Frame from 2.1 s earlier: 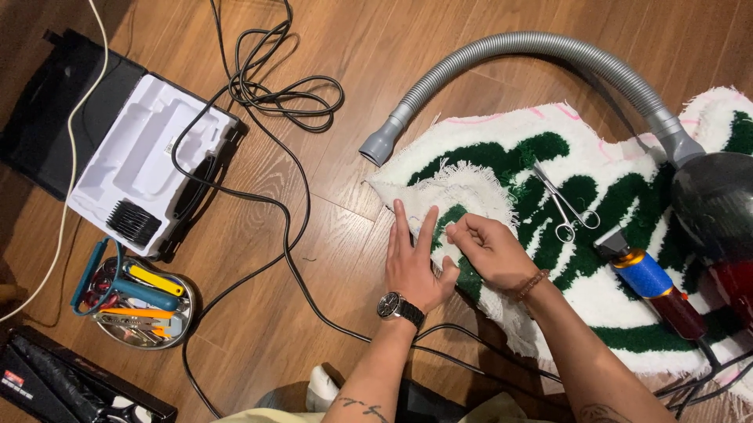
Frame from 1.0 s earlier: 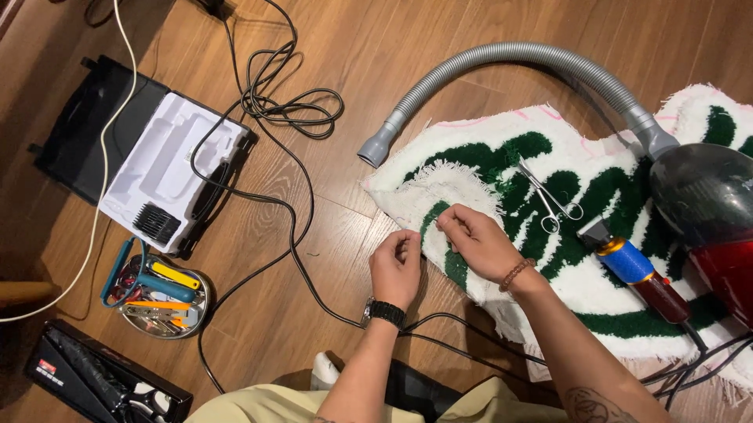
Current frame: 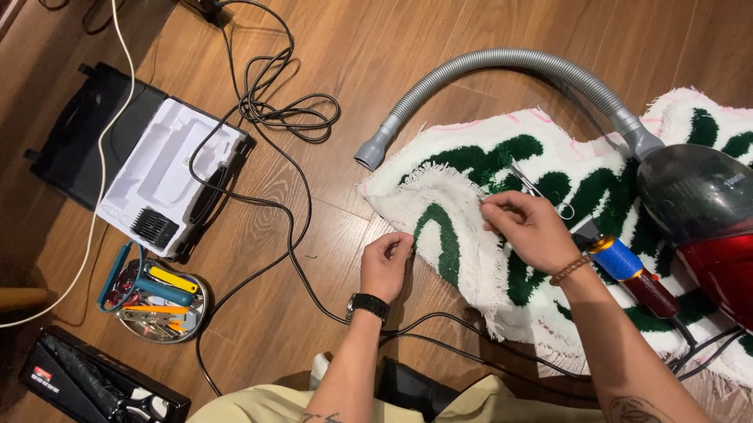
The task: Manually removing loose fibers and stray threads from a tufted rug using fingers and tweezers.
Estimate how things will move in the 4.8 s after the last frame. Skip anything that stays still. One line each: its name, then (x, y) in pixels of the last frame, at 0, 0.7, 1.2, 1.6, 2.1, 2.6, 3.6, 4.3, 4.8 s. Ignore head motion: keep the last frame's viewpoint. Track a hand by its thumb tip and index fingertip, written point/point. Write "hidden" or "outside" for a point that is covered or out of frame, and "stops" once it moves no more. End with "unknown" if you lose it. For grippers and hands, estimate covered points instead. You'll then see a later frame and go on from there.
white and green tufted rug: (559, 244) (564, 242) (562, 237) (551, 234) (483, 149) stops
metal tweezers: (506, 209) (524, 244) (510, 265) (510, 265) (510, 265) hidden hidden hidden hidden
red-handled scissors: (122, 289) (122, 289) (122, 289) (122, 289) (122, 289) (129, 289) (147, 288) (113, 302) (142, 229)
teal-handled roller frame: (141, 283) (141, 283) (141, 283) (141, 283) (141, 283) (158, 262) (125, 294) stops
left hand: (409, 240)/(411, 240) (411, 246)/(405, 237) (406, 242)/(397, 235) (407, 252)/(401, 243) (194, 259)/(195, 261) (186, 283)/(185, 275) (177, 273)/(178, 265) (66, 248)/(73, 243) outside
right hand: (488, 212)/(482, 207) (506, 244)/(506, 236) (527, 225)/(544, 207) (405, 266)/(403, 243) (413, 243)/(415, 227) (411, 240)/(417, 231) (410, 246)/(415, 238) (162, 299)/(160, 264) (198, 248)/(195, 224)

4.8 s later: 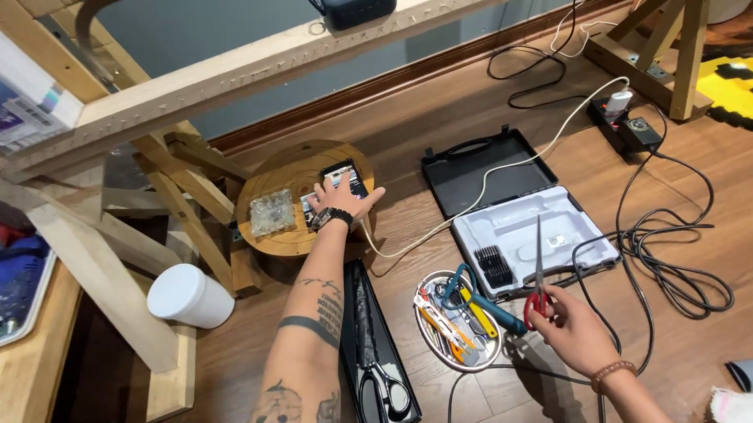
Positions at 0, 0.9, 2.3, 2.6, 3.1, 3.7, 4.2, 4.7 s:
red-handled scissors: (539, 282) (549, 291) (573, 300) (598, 312) (633, 339) (691, 394) outside outside
round wooden stool: (304, 197) (304, 197) (310, 201) (307, 211) (318, 241) (324, 293) (326, 305) (326, 305)
left hand: (382, 193)/(348, 174) (380, 190)/(345, 177) (304, 250)/(302, 259) (303, 262)/(299, 270) (318, 299)/(318, 300) (322, 369)/(320, 363) (415, 407)/(414, 386) outside
right hand: (534, 317)/(534, 296) (545, 326)/(549, 300) (566, 335)/(573, 309) (589, 345)/(594, 315) (623, 375)/(628, 336) outside/(681, 385) outside outside

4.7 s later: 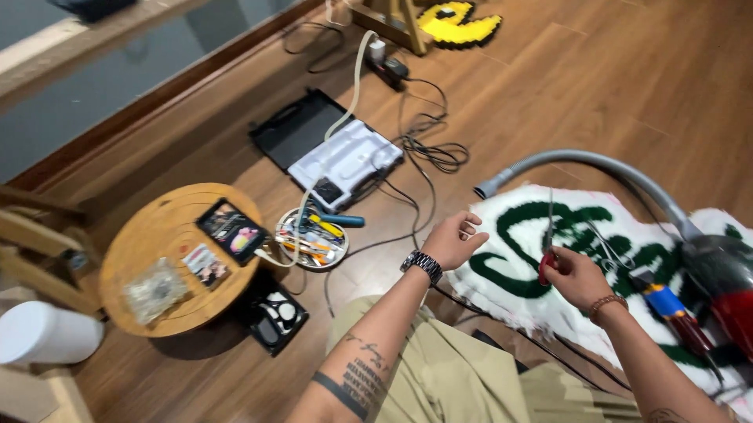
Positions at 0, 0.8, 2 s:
white and green tufted rug: (594, 273) (622, 283) (658, 275)
red-handled scissors: (548, 249) (548, 279) (611, 251)
left hand: (485, 237)/(478, 227) (471, 274)/(438, 266) (557, 253)/(563, 233)
right hand: (541, 270)/(548, 253) (548, 299)/(548, 281) (586, 260)/(601, 256)

